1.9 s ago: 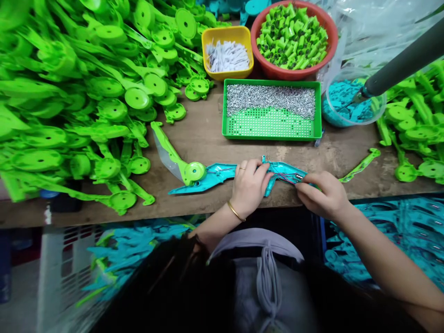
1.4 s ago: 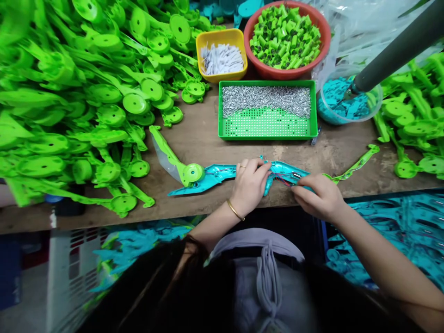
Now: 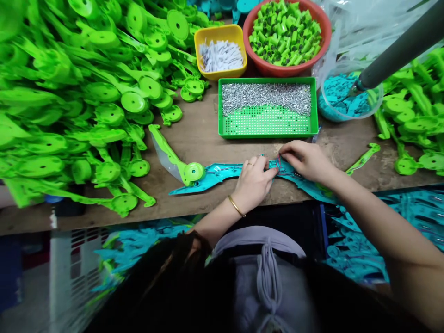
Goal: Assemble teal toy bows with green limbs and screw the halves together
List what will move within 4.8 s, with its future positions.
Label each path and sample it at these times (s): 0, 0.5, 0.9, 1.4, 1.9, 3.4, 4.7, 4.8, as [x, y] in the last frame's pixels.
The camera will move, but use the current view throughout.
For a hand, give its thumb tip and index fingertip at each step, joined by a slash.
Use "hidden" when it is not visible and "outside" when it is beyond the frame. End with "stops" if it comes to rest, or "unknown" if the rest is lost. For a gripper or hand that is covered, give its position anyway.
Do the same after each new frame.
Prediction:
left hand: [273, 174]/[275, 172] [273, 177]/[276, 172] [273, 177]/[275, 174] [272, 176]/[273, 177] [271, 175]/[272, 173] [269, 175]/[270, 172] [264, 174]/[268, 171] [264, 174]/[268, 169]
right hand: [284, 155]/[280, 156] [280, 163]/[274, 162] [278, 166]/[276, 165] [277, 166]/[274, 168] [273, 166]/[270, 161] [274, 173]/[274, 172] stops

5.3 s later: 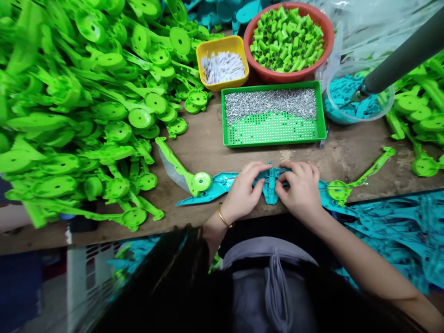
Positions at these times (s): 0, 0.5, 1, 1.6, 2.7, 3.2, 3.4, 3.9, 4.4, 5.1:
left hand: [262, 179]/[274, 170] [270, 181]/[274, 179] [279, 181]/[279, 176] [278, 176]/[279, 177] [279, 181]/[282, 177] [278, 179]/[280, 178] [279, 180]/[283, 179] [280, 181]/[285, 181] [284, 184]/[285, 181] [291, 178]/[290, 181]
right hand: [277, 181]/[279, 186] [282, 180]/[281, 184] [282, 179]/[281, 180] [288, 172]/[284, 170] [288, 175]/[284, 173] [284, 177]/[282, 179] [290, 175]/[283, 174] [291, 183]/[287, 178] [296, 181]/[296, 180] [302, 176]/[301, 174]

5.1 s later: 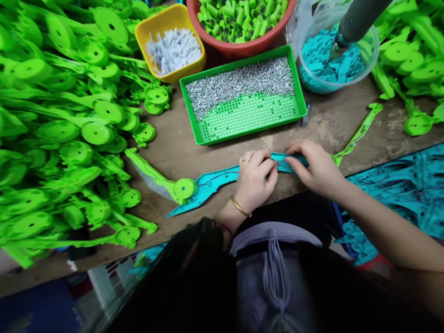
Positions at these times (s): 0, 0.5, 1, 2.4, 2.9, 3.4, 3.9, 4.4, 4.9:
right hand: [288, 161]/[287, 159] [294, 168]/[290, 163] [282, 160]/[282, 159] [283, 162]/[280, 162] [282, 162]/[279, 161] [282, 159]/[281, 160] [281, 156]/[284, 159] [288, 174]/[283, 169] [306, 167]/[302, 163]

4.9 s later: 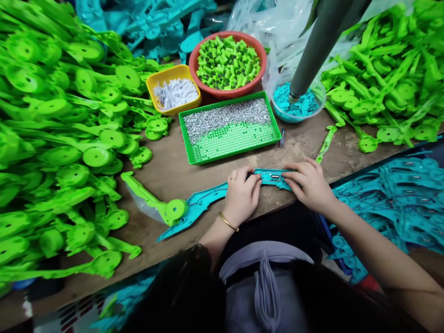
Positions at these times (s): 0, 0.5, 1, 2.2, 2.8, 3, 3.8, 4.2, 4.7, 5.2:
teal toy bow with green limbs: [243, 184] [242, 184] [240, 183] [247, 182] [246, 180] [246, 180] [250, 176] [249, 178] [246, 179] [252, 178]
left hand: [260, 181]/[261, 179] [258, 183]/[266, 174] [258, 183]/[265, 173] [307, 170]/[310, 170] [311, 175]/[312, 170] [311, 175]/[312, 170] [311, 175]/[315, 170] [311, 178]/[317, 167] stops
right hand: [286, 181]/[282, 177] [289, 180]/[287, 180] [307, 172]/[303, 165] [322, 162]/[317, 161] [320, 161]/[318, 162] [320, 162]/[317, 162] [322, 166]/[316, 162] [324, 165]/[321, 160] [321, 163]/[318, 164] [324, 169]/[317, 163]

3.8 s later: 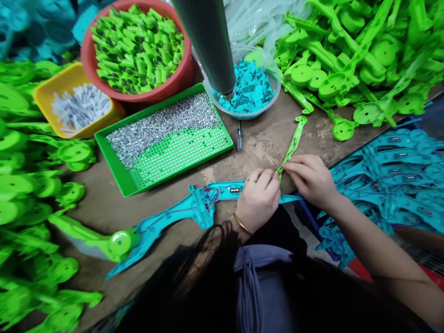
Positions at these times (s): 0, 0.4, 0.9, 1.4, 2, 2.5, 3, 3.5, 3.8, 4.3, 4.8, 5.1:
left hand: [277, 185]/[282, 176] [279, 186]/[285, 171] [280, 184]/[284, 172] [278, 184]/[284, 170] [286, 186]/[286, 171] [250, 193]/[252, 181] [251, 196]/[252, 193] [252, 190]/[256, 189] [251, 191]/[257, 189] [245, 204]/[248, 193] [213, 213]/[213, 207] [206, 210]/[208, 207]
right hand: [289, 171]/[282, 167] [291, 169]/[287, 164] [288, 166]/[286, 167] [292, 174]/[285, 167] [286, 165]/[287, 158] [297, 172]/[292, 167] [273, 183]/[270, 179] [271, 183]/[268, 179] [272, 193]/[269, 180] [271, 195]/[269, 180] [235, 208]/[230, 202] [223, 206]/[223, 201]

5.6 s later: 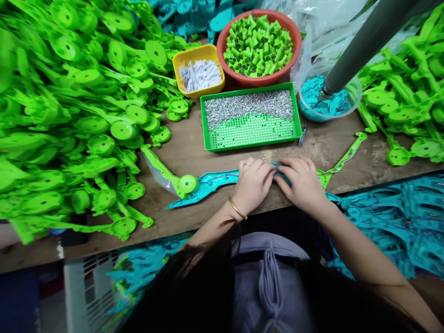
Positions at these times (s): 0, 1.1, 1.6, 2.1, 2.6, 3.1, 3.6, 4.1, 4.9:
left hand: [274, 171]/[273, 173] [269, 174]/[273, 175] [268, 177]/[273, 174] [275, 187]/[275, 171] [280, 186]/[278, 170] [279, 186]/[279, 172] [280, 186]/[278, 170] [281, 186]/[280, 170] [277, 193]/[274, 175]
right hand: [277, 177]/[275, 170] [279, 169]/[278, 172] [280, 171]/[278, 170] [296, 176]/[293, 169] [290, 180]/[288, 171] [290, 180]/[287, 171] [292, 181]/[291, 174] [297, 181]/[291, 175] [282, 182]/[280, 171]

